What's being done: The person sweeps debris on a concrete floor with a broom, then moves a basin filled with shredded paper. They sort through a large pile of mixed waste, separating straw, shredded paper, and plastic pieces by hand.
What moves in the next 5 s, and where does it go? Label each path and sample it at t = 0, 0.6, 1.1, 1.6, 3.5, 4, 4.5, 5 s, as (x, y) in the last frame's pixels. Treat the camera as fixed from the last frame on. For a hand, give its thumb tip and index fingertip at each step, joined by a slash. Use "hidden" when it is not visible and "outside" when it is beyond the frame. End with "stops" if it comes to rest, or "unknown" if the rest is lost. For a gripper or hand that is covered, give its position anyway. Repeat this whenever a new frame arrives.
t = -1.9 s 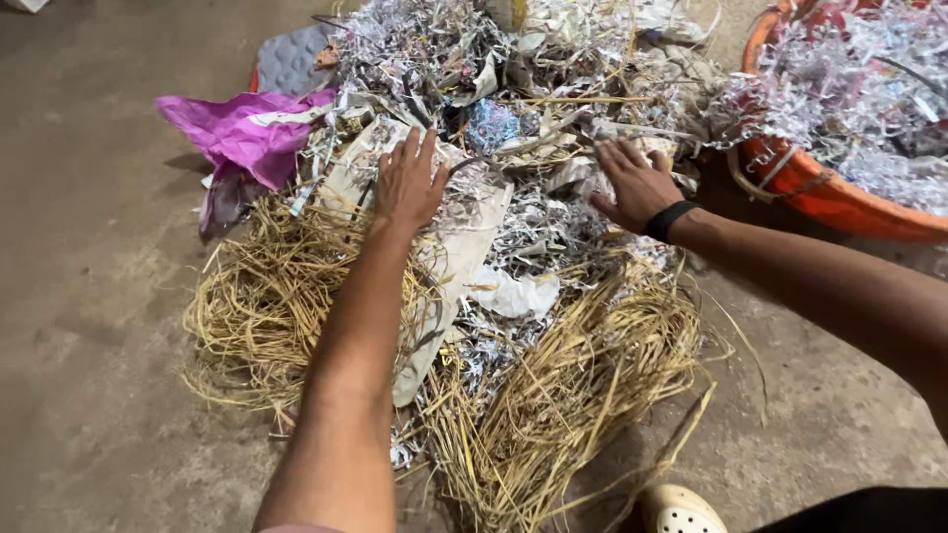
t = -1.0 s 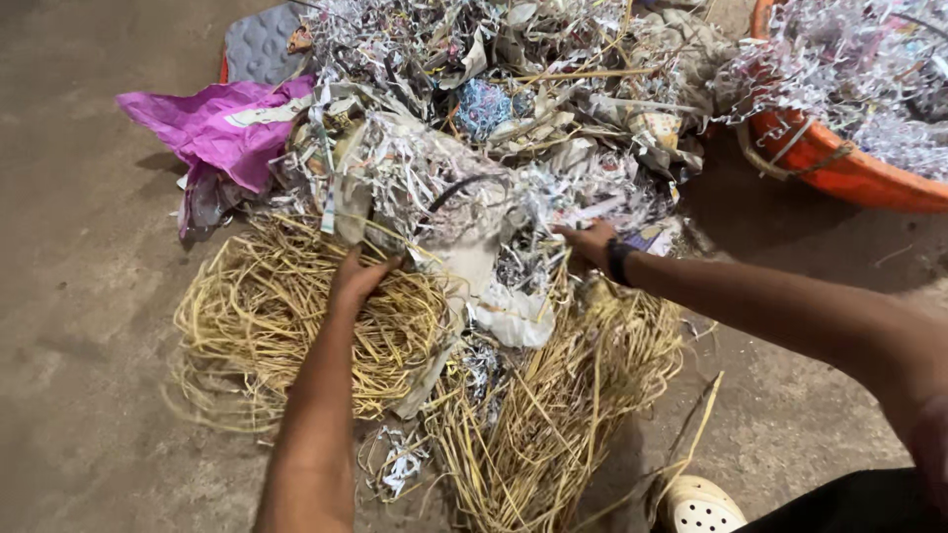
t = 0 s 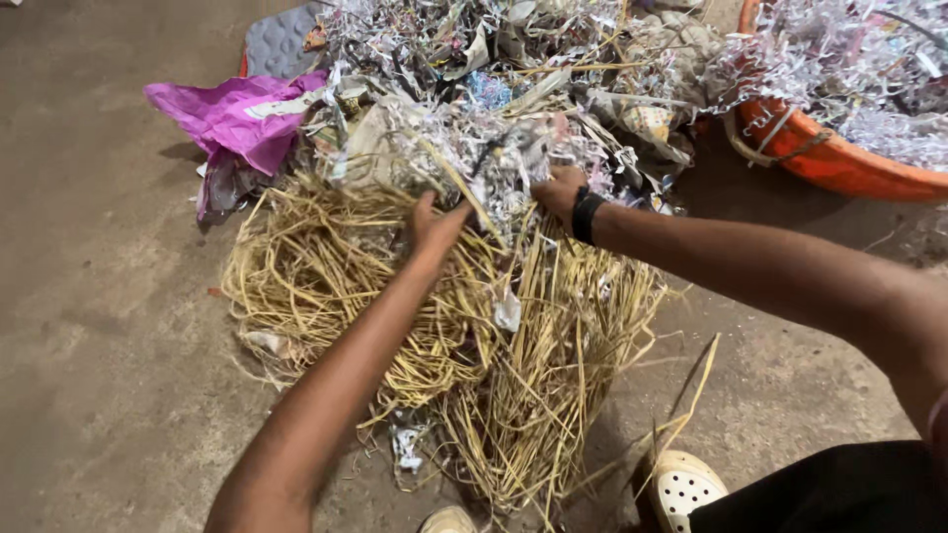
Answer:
bundle of dry straw: (452, 318) (523, 283) (499, 250) (499, 267) hidden (934, 75) (900, 150) (887, 156)
left hand: (479, 190)/(431, 177) (583, 136)/(559, 150) (537, 53)/(521, 58) (546, 181)/(514, 190) unknown
right hand: (522, 188)/(535, 163) (560, 72)/(572, 60) outside (672, 214)/(690, 216) unknown

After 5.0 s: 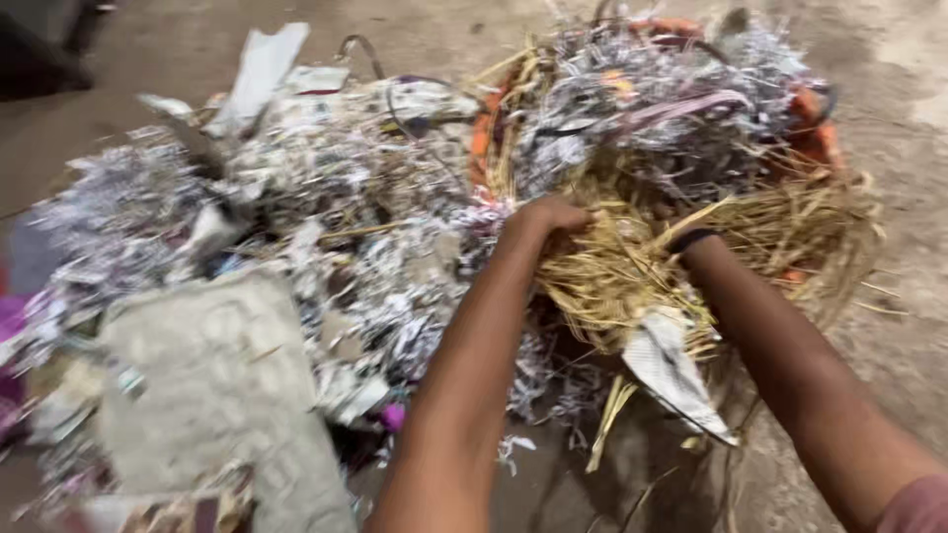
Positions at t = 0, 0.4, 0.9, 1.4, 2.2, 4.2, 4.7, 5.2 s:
bundle of dry straw: (652, 252) (593, 192) (640, 334) stops
grey moulded pulp tray: (215, 407) (215, 407) (215, 407) (215, 407) (215, 407) hidden outside (695, 181)
colourful newspaper sheet: (170, 511) (170, 511) (170, 511) outside (204, 517) hidden (888, 95) (660, 225)
left hand: (604, 218)/(590, 194) (369, 376)/(382, 324) (92, 473)/(54, 450) (169, 488)/(177, 519) (173, 424)/(189, 420) unknown
right hand: (610, 222)/(618, 198) (628, 153)/(638, 114) (355, 186)/(345, 118) (499, 453)/(527, 428) (361, 317)/(407, 296) unknown

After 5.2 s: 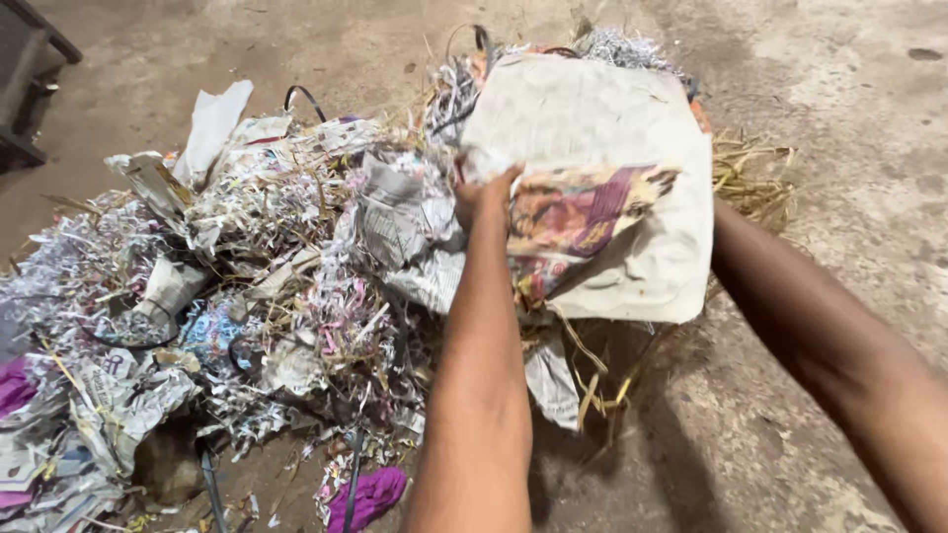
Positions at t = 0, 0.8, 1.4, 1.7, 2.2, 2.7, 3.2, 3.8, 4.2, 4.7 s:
grey moulded pulp tray: (600, 178) (589, 156) (597, 158) (599, 202) stops
colourful newspaper sheet: (578, 219) (580, 221) (563, 214) (570, 197) (570, 197) (570, 197) (570, 197) (570, 197) (570, 197) hidden
brown cardboard piece: (472, 416) (472, 416) (472, 416) (472, 416) (450, 413) (437, 413) (494, 368) (386, 396) (383, 373) (564, 229)
clump of shredded paper with strap: (355, 311) (355, 311) (355, 311) (355, 311) (355, 311) (355, 311) (356, 306) (345, 297) (343, 206) (540, 90)
left hand: (525, 165)/(467, 177) (532, 199)/(484, 203) (502, 248)/(499, 223) (393, 439)/(390, 422) (364, 484)/(355, 463) (347, 496)/(345, 472) (305, 359)/(291, 366) (318, 325)/(307, 331) (291, 277)/(278, 264) (537, 102)/(507, 63)

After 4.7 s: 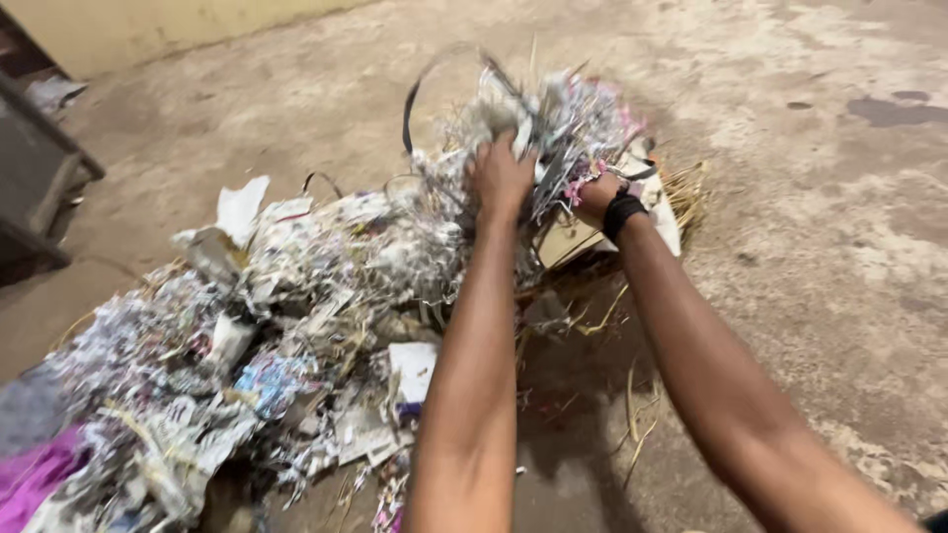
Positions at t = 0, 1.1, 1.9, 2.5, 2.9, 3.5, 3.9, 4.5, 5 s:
brown cardboard piece: (570, 241) (587, 254) stops
clump of shredded paper with strap: (533, 148) (526, 230) (511, 221) (520, 218) stops
flattened white and blue carton: (415, 378) (415, 378) (415, 378) (415, 378) (415, 378) (439, 378) (439, 367) (530, 388) (440, 390)
left hand: (536, 152)/(510, 130) (541, 278)/(528, 262) (555, 251)/(549, 244) (332, 448)/(345, 410) (239, 503)/(248, 484) (389, 420)/(394, 419) (398, 409)/(402, 403) (357, 344)/(358, 334) (305, 383)/(304, 376)
right hand: (570, 184)/(562, 187) (554, 262)/(549, 213) (535, 247)/(545, 204) unknown

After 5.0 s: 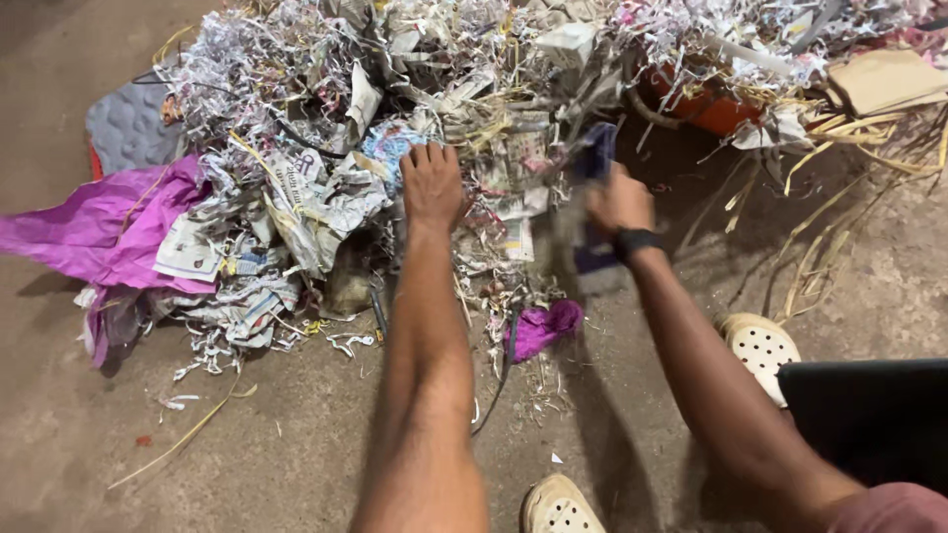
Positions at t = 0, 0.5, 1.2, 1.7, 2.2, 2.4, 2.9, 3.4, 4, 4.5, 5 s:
flattened white and blue carton: (592, 207) (533, 157) (555, 155) (562, 173) (577, 183) (549, 168) (530, 240) (620, 33) (481, 32) (462, 38) hidden
heap of paper shreds and newspaper scraps: (363, 111) (363, 111) (363, 111) (396, 122) (424, 146) (423, 152) (411, 177) (401, 166) (390, 181) (385, 176) (372, 187)
left hand: (449, 160)/(446, 153) (378, 185)/(373, 167) (308, 47)/(263, 32) outside/(187, 10) (377, 94)/(350, 106) (410, 124)/(387, 137) (477, 175)/(469, 182) (328, 161)/(310, 158) (348, 320)/(306, 337) (350, 319)/(345, 349) (359, 246)/(382, 241)
right hand: (587, 179)/(600, 165) (534, 130)/(542, 119) (552, 135)/(571, 110) (566, 143)/(573, 130) (579, 151)/(588, 141) (543, 143)/(555, 123) (519, 183)/(516, 165) (624, 18)/(642, 5) (477, 13)/(485, 9) (457, 36)/(458, 36) (432, 162)/(417, 144)

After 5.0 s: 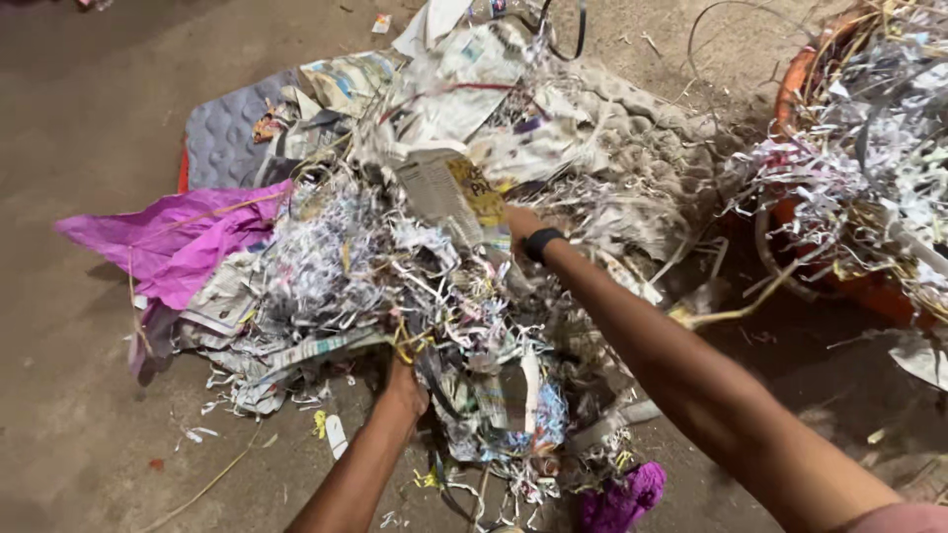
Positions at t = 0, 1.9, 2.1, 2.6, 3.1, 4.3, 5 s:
heap of paper shreds and newspaper scraps: (437, 259) outside outside outside outside (934, 171) (921, 162)
left hand: (410, 323)/(434, 314) outside outside/(942, 108) outside outside outside outside

